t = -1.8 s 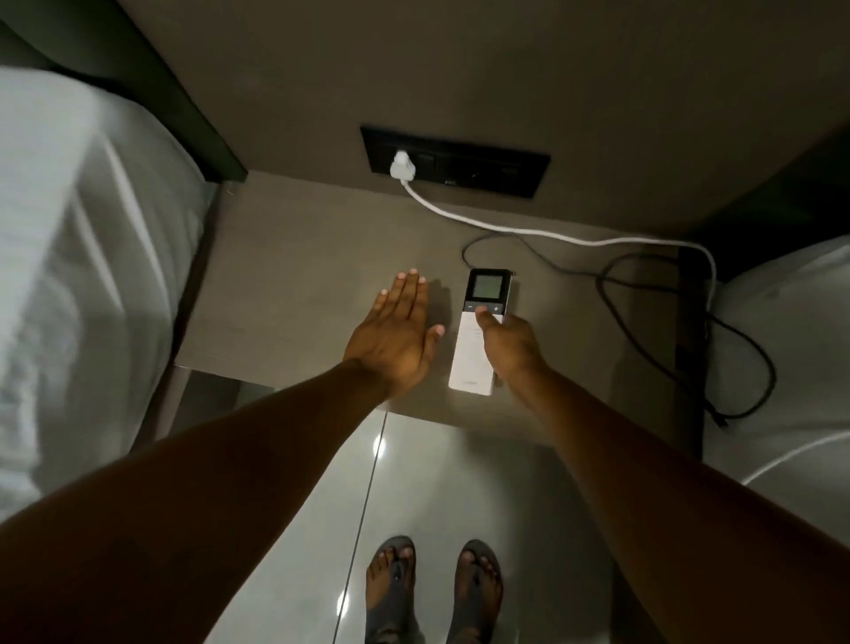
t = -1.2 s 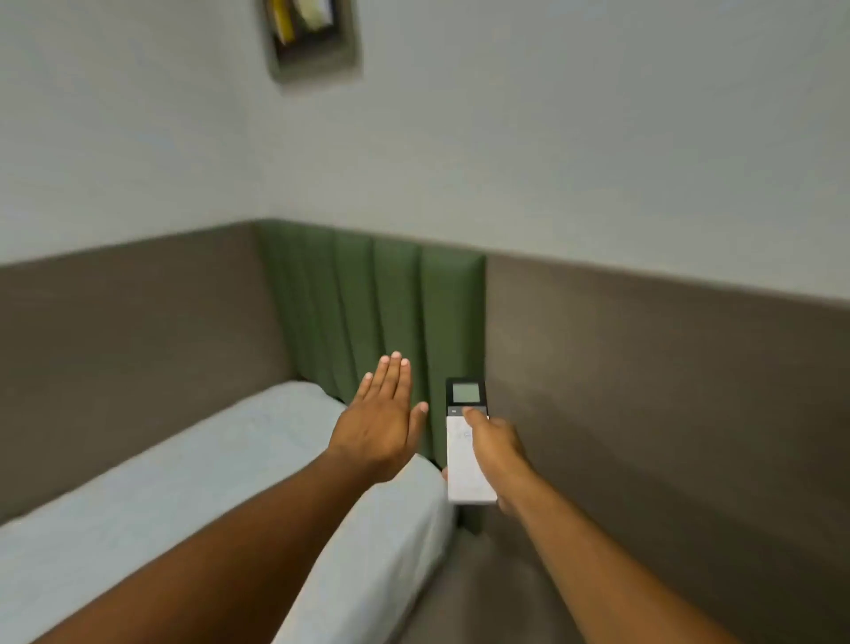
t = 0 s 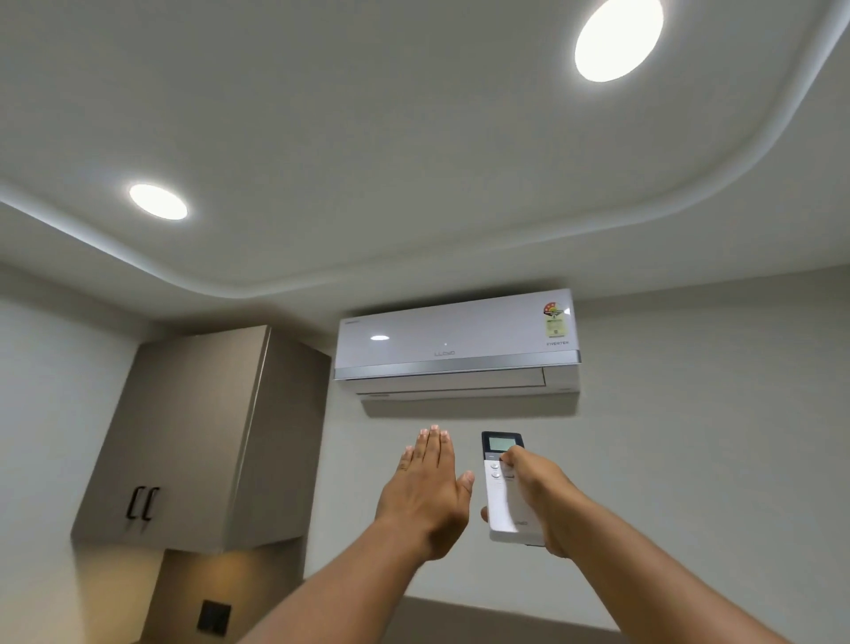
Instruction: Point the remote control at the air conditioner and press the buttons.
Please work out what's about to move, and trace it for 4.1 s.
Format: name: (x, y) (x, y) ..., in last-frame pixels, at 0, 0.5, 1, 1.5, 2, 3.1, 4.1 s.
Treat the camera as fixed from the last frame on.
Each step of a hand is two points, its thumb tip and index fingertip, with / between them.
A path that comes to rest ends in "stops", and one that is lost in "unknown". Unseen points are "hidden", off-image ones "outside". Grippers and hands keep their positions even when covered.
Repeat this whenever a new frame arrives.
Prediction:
left hand: (467, 469)/(445, 426) (469, 474)/(446, 430) (468, 482)/(448, 437) (464, 481)/(443, 436) (452, 470)/(433, 426) (450, 468)/(430, 423) (445, 474)/(425, 429)
right hand: (505, 465)/(495, 479) (512, 466)/(504, 483) (511, 484)/(508, 492) (501, 476)/(499, 480) (496, 470)/(491, 476) (497, 475)/(492, 479) (490, 475)/(487, 479)

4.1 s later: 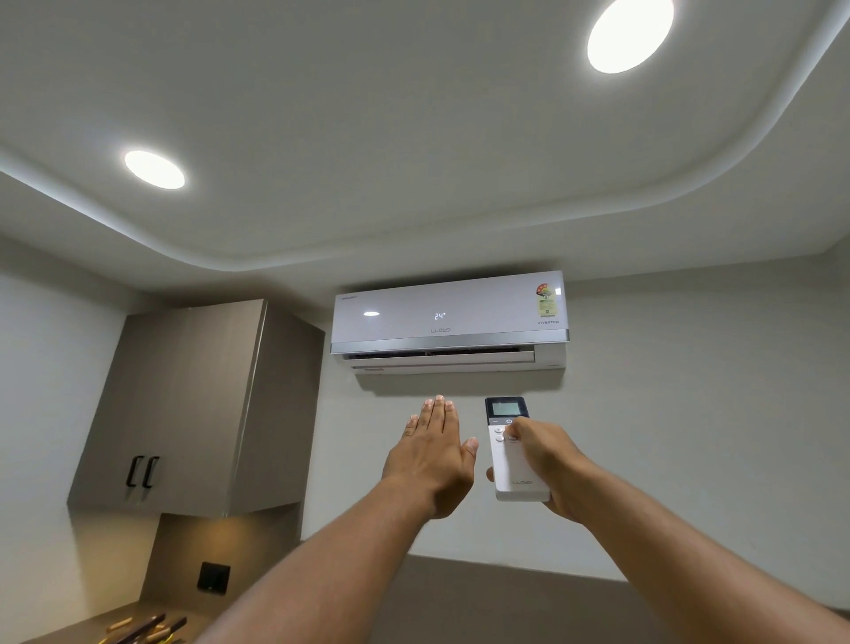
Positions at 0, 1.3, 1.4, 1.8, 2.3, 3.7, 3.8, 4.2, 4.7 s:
white and black air conditioner remote: (514, 449) (508, 456) (508, 455) (512, 461) (514, 467) (506, 469) (508, 470) (571, 480) outside
left hand: (470, 436)/(448, 398) (467, 441)/(447, 402) (468, 440)/(447, 401) (463, 446)/(444, 407) (465, 452)/(445, 412) (460, 451)/(438, 410) (460, 452)/(438, 411) (519, 460)/(493, 421) outside
right hand: (510, 437)/(506, 441) (504, 444)/(499, 448) (504, 442)/(499, 447) (508, 449)/(503, 454) (512, 456)/(505, 463) (503, 457)/(497, 463) (503, 459)/(498, 463) (571, 470)/(564, 470) outside

